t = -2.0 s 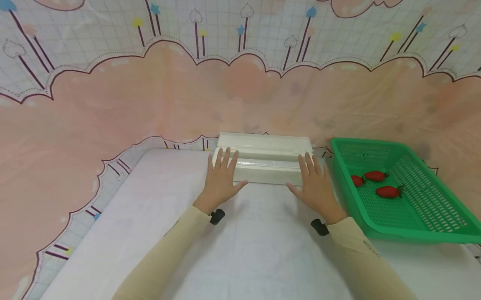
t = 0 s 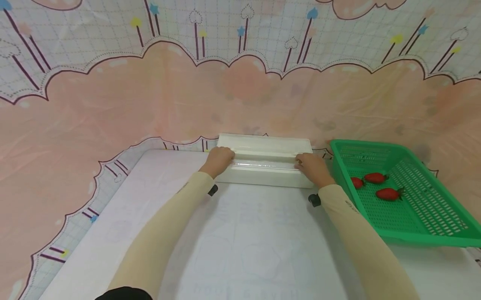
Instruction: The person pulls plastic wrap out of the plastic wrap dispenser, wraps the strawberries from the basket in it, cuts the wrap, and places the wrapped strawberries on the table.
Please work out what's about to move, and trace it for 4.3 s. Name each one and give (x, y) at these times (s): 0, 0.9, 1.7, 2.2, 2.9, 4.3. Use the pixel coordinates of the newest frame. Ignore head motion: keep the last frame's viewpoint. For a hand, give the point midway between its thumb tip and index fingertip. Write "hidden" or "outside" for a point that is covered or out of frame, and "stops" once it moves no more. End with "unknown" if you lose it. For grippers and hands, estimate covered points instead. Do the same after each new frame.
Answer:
clear plastic wrap: (265, 164) (265, 163) (266, 160) (267, 156) (267, 151) (269, 142)
left hand: (226, 160) (218, 152) (217, 150) (218, 147) (217, 140) (215, 119)
right hand: (290, 165) (302, 159) (307, 153) (310, 148) (313, 144) (323, 126)

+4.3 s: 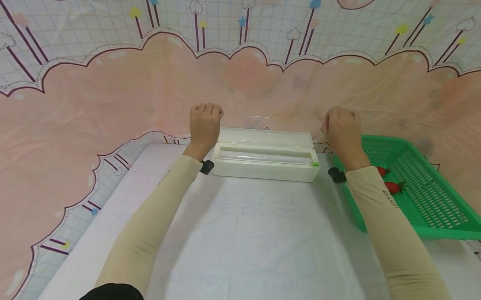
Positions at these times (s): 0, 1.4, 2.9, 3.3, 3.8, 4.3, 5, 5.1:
clear plastic wrap: (271, 136) (271, 146) (264, 198) (264, 200) (264, 201) stops
left hand: (215, 112) (207, 130) (211, 220) (212, 222) (214, 224) (218, 218) (211, 159) (211, 160)
right hand: (325, 119) (335, 132) (305, 231) (310, 231) (305, 230) (301, 222) (362, 141) (372, 139)

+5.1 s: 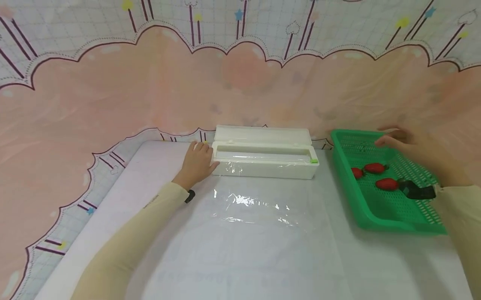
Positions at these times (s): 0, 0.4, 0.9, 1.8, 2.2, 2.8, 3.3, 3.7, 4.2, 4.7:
red strawberry: (357, 173) (357, 173) (357, 173) (357, 173) (357, 172) (357, 170) (360, 168) (369, 158) (380, 142) (356, 152)
right hand: (372, 135) (386, 144) (373, 160) (352, 166) (348, 173) (347, 172) (353, 170) (363, 160) (376, 144) (351, 155)

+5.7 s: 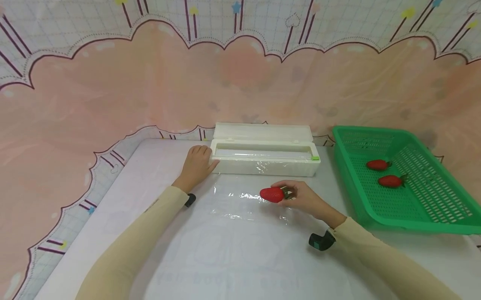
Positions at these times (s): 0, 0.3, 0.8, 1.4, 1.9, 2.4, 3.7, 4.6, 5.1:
red strawberry: (273, 194) (266, 198) (263, 205) (262, 206) (264, 205) stops
left hand: (209, 157) (209, 157) (209, 157) (209, 157) (209, 157) (209, 157) (211, 213) (213, 212) (213, 205)
right hand: (269, 195) (263, 199) (260, 205) (260, 207) (261, 205) (263, 204) (304, 229) (305, 223) (310, 212)

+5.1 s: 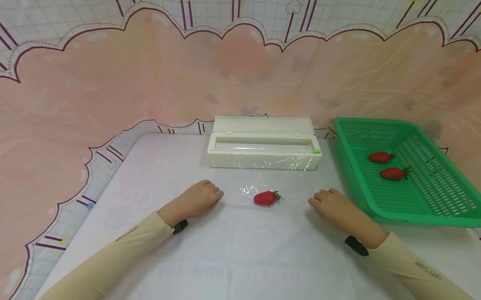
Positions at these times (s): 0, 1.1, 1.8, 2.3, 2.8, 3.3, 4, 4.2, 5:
clear plastic wrap: (264, 187) (264, 181) (265, 179) (265, 179) (265, 178) (266, 177) (265, 174) (266, 172) (266, 169)
red strawberry: (265, 198) (265, 198) (267, 198) (266, 198) (266, 195) (268, 195) (267, 189) (269, 187) (268, 182)
left hand: (213, 200) (216, 191) (255, 196) (256, 193) (254, 186) (261, 196) (262, 187) (263, 187) (261, 181)
right hand: (311, 206) (304, 192) (275, 199) (271, 197) (271, 194) (270, 191) (263, 192) (264, 188) (266, 183)

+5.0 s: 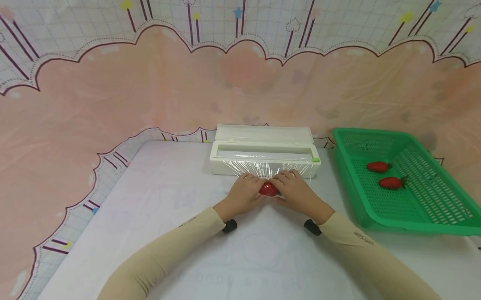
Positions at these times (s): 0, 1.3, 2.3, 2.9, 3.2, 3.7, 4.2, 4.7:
clear plastic wrap: (267, 177) (266, 174) (266, 170) (266, 173) (265, 176) (266, 177) (282, 180) (282, 180)
red strawberry: (268, 189) (267, 180) (267, 174) (266, 178) (265, 182) (264, 181) (261, 180) (258, 178)
left hand: (262, 188) (259, 179) (258, 174) (258, 176) (258, 176) (255, 178) (279, 168) (305, 159)
right hand: (266, 190) (266, 180) (266, 173) (264, 177) (263, 178) (271, 174) (296, 160) (299, 159)

